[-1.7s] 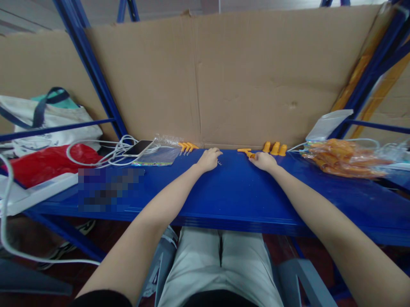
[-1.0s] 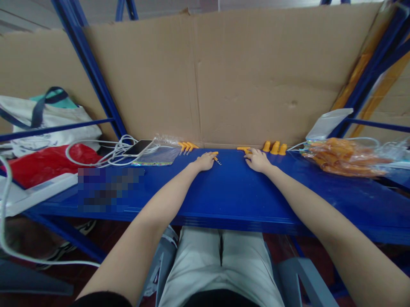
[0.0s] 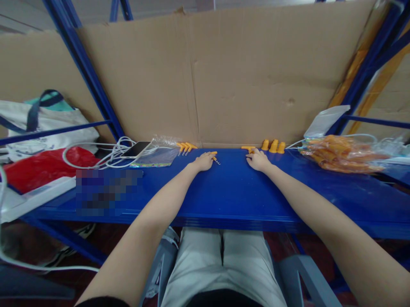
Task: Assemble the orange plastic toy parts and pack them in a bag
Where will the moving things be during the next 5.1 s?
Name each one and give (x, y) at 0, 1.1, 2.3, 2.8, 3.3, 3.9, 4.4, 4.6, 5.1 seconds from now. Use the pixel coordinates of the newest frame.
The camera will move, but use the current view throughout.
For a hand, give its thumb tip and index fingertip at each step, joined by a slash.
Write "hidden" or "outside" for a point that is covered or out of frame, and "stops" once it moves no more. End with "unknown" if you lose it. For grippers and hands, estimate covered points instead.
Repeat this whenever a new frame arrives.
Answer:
orange plastic sleeve: (281, 148) (281, 148) hidden (284, 147) (248, 150) (241, 154) stops
right hand: (246, 157)/(244, 156) (274, 150)/(277, 146) unknown

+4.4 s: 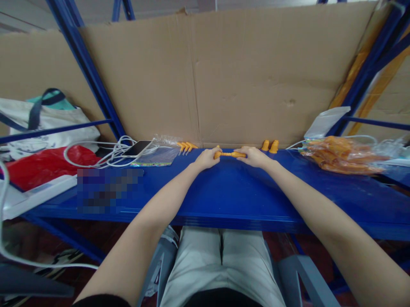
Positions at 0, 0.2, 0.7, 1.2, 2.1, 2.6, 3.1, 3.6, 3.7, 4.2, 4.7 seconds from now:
right hand: (238, 157)/(232, 152) (237, 156)/(232, 150) (237, 156)/(232, 150) (236, 154)/(237, 147) (239, 154)/(239, 150) (238, 147)/(240, 158) (237, 155)/(238, 155) (236, 154)/(237, 155) (237, 155)/(237, 153) (236, 151)/(241, 160) (236, 152)/(237, 151)

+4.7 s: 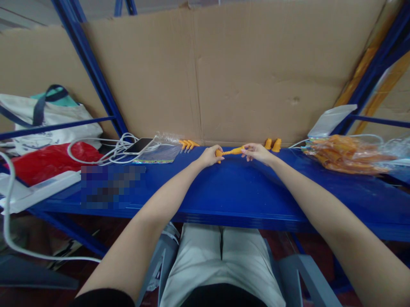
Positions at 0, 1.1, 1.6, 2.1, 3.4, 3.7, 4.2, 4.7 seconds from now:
orange T-handle corkscrew: (220, 153) (225, 152) (224, 150) (226, 151) (241, 147) stops
orange T-handle corkscrew: (193, 143) (193, 143) (193, 143) (193, 143) (193, 143) (193, 144) (213, 154) (214, 155)
left hand: (223, 159)/(222, 153) (230, 156)/(228, 151) (230, 154)/(228, 149) (228, 154)/(228, 151) (199, 154)/(195, 150) (197, 154)/(194, 151) (214, 156)/(218, 157) (209, 157)/(217, 152)
right hand: (238, 150)/(239, 149) (244, 141)/(243, 152) (248, 140)/(245, 148) (244, 147)/(244, 155) (246, 152)/(243, 151) stops

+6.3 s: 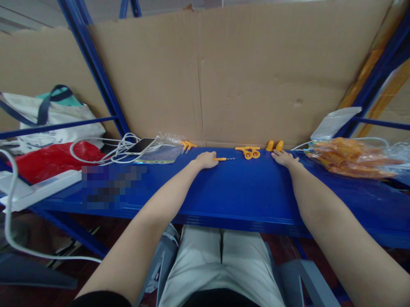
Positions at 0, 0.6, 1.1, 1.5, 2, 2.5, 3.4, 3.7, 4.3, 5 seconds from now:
orange T-handle corkscrew: (217, 159) (217, 159) (217, 159) (216, 153) stops
orange plastic sleeve: (279, 147) (279, 147) (279, 148) (268, 140) (249, 150) (240, 151) (239, 150) stops
left hand: (216, 161)/(214, 159) (216, 161)/(214, 159) (216, 161)/(214, 159) (216, 156)/(216, 152) (218, 155)/(218, 150) (220, 155)/(220, 150) stops
right hand: (271, 152)/(272, 150) (271, 152)/(272, 151) (272, 155)/(270, 153) (267, 146)/(265, 140) (251, 153)/(241, 148) (241, 153)/(233, 147) (239, 145)/(243, 154) (241, 144)/(243, 155) (237, 147)/(241, 156) (237, 147)/(242, 152)

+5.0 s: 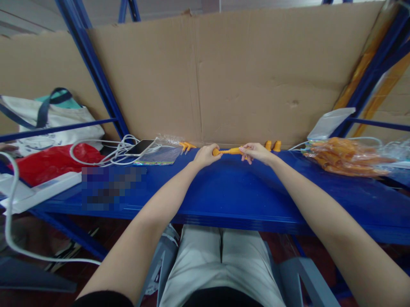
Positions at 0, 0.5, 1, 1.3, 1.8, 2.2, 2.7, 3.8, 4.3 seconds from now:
orange T-handle corkscrew: (217, 152) (221, 152) (224, 152) (223, 151) (224, 151) (223, 152) (223, 151) (236, 144) (235, 147)
orange plastic sleeve: (235, 151) (242, 147) (242, 150) (241, 150) (243, 148) (239, 150) (242, 148) (243, 151) (239, 152)
left hand: (220, 155)/(218, 151) (228, 154)/(224, 153) (229, 154)/(226, 152) (227, 153)/(225, 151) (231, 154)/(227, 152) (226, 154)/(224, 150) (230, 154)/(226, 151) (200, 156)/(194, 152) (199, 156)/(192, 154)
right hand: (235, 148)/(240, 152) (239, 146)/(242, 142) (246, 142)/(245, 149) (246, 141)/(244, 151) (246, 139)/(245, 147) (243, 141)/(242, 153) (247, 138)/(245, 148) (243, 152)/(238, 149) (239, 156)/(233, 153)

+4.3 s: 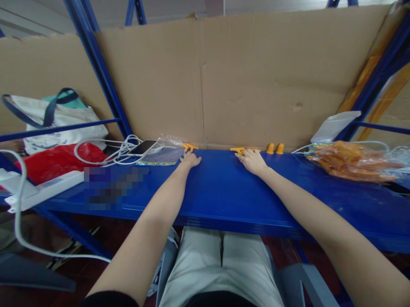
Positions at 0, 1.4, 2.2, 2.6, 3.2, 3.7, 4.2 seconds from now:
orange T-handle corkscrew: (192, 148) (216, 158) (216, 159) (210, 156) stops
left hand: (201, 157)/(194, 155) (215, 160)/(218, 159) (217, 161)/(223, 158) (236, 165)/(242, 160) (233, 160)/(237, 157) (235, 158)/(236, 157) (248, 163)/(251, 158)
right hand: (241, 158)/(235, 155) (243, 155)/(239, 151) (276, 153)/(276, 145) (272, 152)/(275, 148) (275, 151)/(276, 148) (276, 152)/(275, 149) (276, 153)/(273, 151)

